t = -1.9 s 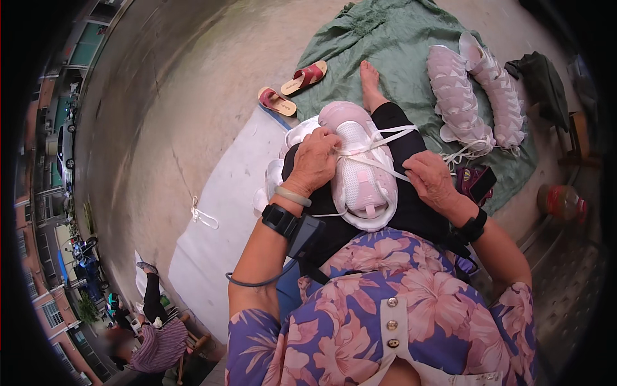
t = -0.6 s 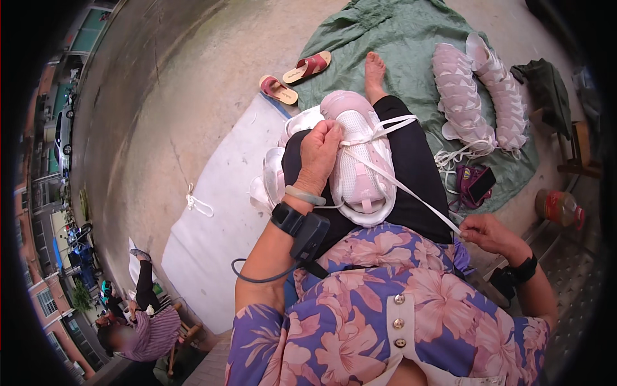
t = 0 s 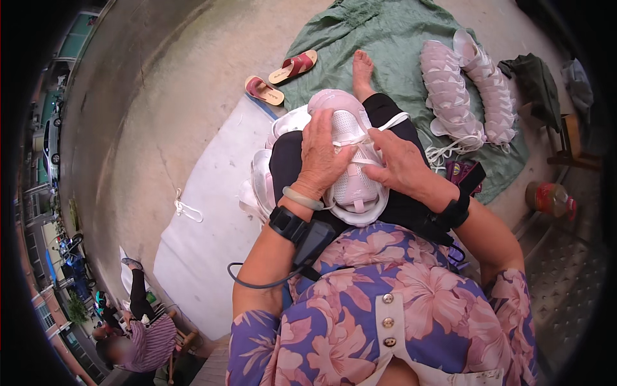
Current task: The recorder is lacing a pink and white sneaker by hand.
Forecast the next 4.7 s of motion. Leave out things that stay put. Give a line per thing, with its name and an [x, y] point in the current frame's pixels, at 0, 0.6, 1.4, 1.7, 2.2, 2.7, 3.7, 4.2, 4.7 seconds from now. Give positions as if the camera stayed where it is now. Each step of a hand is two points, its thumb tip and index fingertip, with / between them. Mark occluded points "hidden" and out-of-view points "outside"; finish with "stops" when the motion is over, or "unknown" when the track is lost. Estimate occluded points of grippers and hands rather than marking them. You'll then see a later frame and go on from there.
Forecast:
white shoelace: [359, 145] [363, 144] [374, 139] [359, 142] [352, 142] [353, 140] [357, 145] [358, 140] [377, 151]
left hand: [350, 147]/[329, 110] [358, 151]/[344, 124] [365, 148]/[363, 144] [257, 195]/[255, 199] [244, 204]/[243, 207] [333, 149]/[326, 138] [335, 189]/[334, 185] [207, 380]/outside [316, 143]/[328, 147]
right hand: [367, 171]/[370, 135] [378, 160]/[377, 148] [376, 156]/[370, 138] [375, 163]/[385, 136] [383, 135]/[382, 122] [386, 121]/[384, 117] [479, 213]/[461, 206] [376, 56]/[376, 51] [527, 144]/[517, 145]

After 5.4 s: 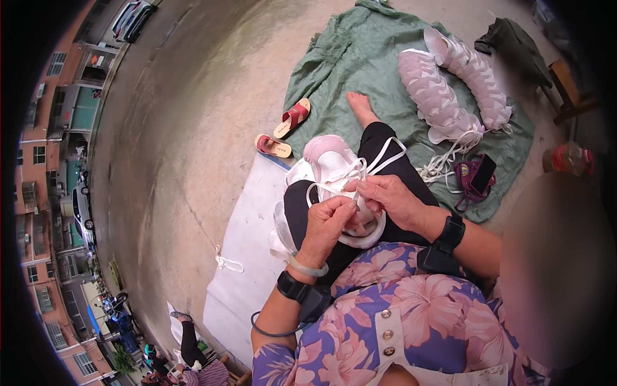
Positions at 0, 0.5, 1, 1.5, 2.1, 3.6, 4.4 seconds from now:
white shoelace: [353, 177] [355, 178] [353, 180] [340, 197] [344, 205] [357, 198] [343, 177]
left hand: [350, 204]/[359, 208] [349, 204]/[357, 216] [358, 209]/[346, 175] [372, 226]/[378, 221] [379, 263]/[375, 261] [380, 234]/[378, 249] [377, 232]/[379, 249]
right hand: [360, 183]/[348, 193] [360, 189]/[350, 198] [363, 204]/[363, 211] [471, 50]/[459, 62] [499, 29]/[494, 37] [335, 162]/[340, 156] [358, 170]/[361, 166]

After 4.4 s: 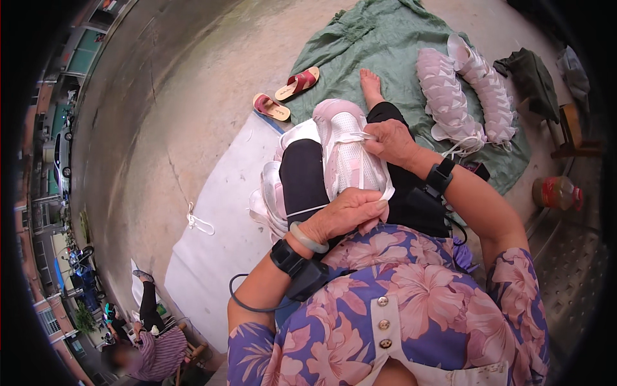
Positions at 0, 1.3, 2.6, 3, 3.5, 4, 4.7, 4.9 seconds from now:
white shoelace: [355, 142] [333, 135] [345, 154] [350, 152] [348, 154] [358, 152] stops
left hand: [387, 204]/[382, 224] [388, 202]/[385, 223] [447, 227]/[439, 218] [449, 226]/[439, 217] [435, 254]/[427, 246] [337, 234]/[346, 231] [243, 188]/[245, 188] [286, 174]/[281, 162]
right hand: [368, 141]/[371, 138] [342, 138]/[342, 133] [365, 170]/[363, 166] [396, 170]/[388, 158] [352, 156]/[349, 151] [473, 132]/[465, 122] [489, 169]/[484, 157] [491, 171]/[486, 152]

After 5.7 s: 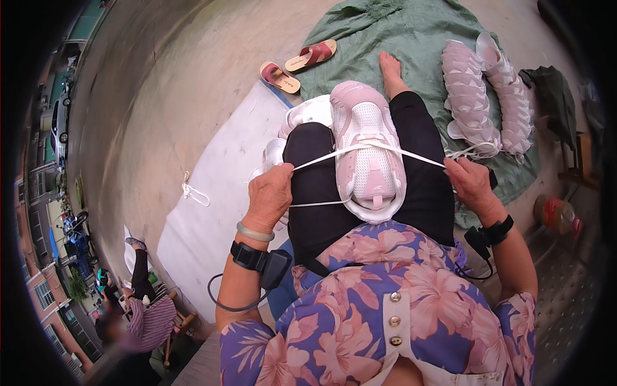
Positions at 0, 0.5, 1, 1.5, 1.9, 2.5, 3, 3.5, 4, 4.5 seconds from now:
white shoelace: [368, 145] [379, 144] [367, 146] [369, 140] [368, 142] [367, 144] [366, 144] [355, 139] [358, 135] [358, 135]
left hand: [288, 172]/[290, 172] [172, 198]/[174, 192] [176, 189]/[186, 200] [339, 136]/[345, 149] [334, 138]/[339, 144] [342, 148]/[343, 145] [337, 143]/[334, 135] [337, 142]/[333, 132] [340, 139]/[335, 129] [343, 137]/[339, 130]
right hand: [449, 172]/[448, 163] [561, 218]/[565, 208] [528, 166]/[524, 172] [396, 133]/[390, 136] [402, 137]/[400, 139] [392, 147]/[393, 142] [392, 155]/[401, 149] [370, 182]/[367, 149] [368, 179]/[371, 144] [368, 178]/[371, 143]

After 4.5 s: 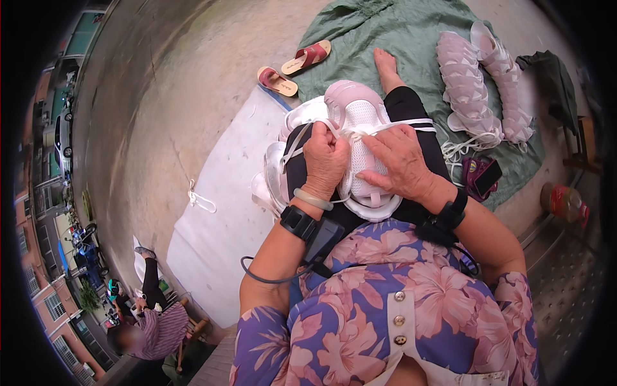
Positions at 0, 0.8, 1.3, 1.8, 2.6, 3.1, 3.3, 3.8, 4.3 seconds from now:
pink and white sneaker: [362, 151] [357, 153] [362, 159] [364, 156] [365, 154] [369, 151] [365, 154] [372, 145] [373, 141]
white shoelace: [355, 133] [348, 137] [366, 138] [371, 137] [365, 141] [366, 138] [364, 140] [383, 126] [380, 138]
left hand: [341, 136]/[336, 129] [345, 156]/[343, 150] [350, 160]/[351, 139] [347, 149]/[340, 139] [341, 140]/[342, 141] [321, 118]/[334, 120] [342, 124]/[350, 128] [371, 144]/[368, 141] [376, 157]/[372, 150]
right hand: [367, 176]/[367, 141] [357, 156]/[358, 148] [384, 174]/[391, 176] [479, 205]/[483, 206] [402, 170]/[399, 151] [436, 169]/[440, 177] [490, 193]/[490, 200] [379, 177]/[389, 132] [384, 170]/[389, 151]

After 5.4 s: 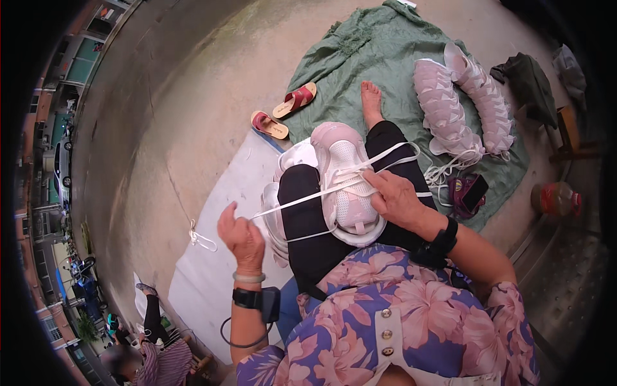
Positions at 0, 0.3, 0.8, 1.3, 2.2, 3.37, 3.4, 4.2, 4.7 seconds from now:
white shoelace: [349, 177] [349, 180] [351, 181] [349, 179] [346, 180] [333, 238] [337, 239] [349, 188] [356, 193]
left hand: [249, 224]/[248, 225] [219, 263]/[216, 264] [344, 198]/[341, 180] [340, 196]/[336, 182] [321, 199]/[318, 199] [310, 251]/[305, 251] [318, 257]/[313, 255] [304, 215]/[302, 214] [234, 251]/[232, 248]
right hand: [375, 196]/[367, 174] [369, 195]/[374, 174] [362, 169]/[362, 159] [369, 170]/[369, 167] [362, 170]/[373, 175] [340, 208]/[340, 209] [332, 218]/[333, 223] [371, 163]/[367, 156] [460, 133]/[447, 130]

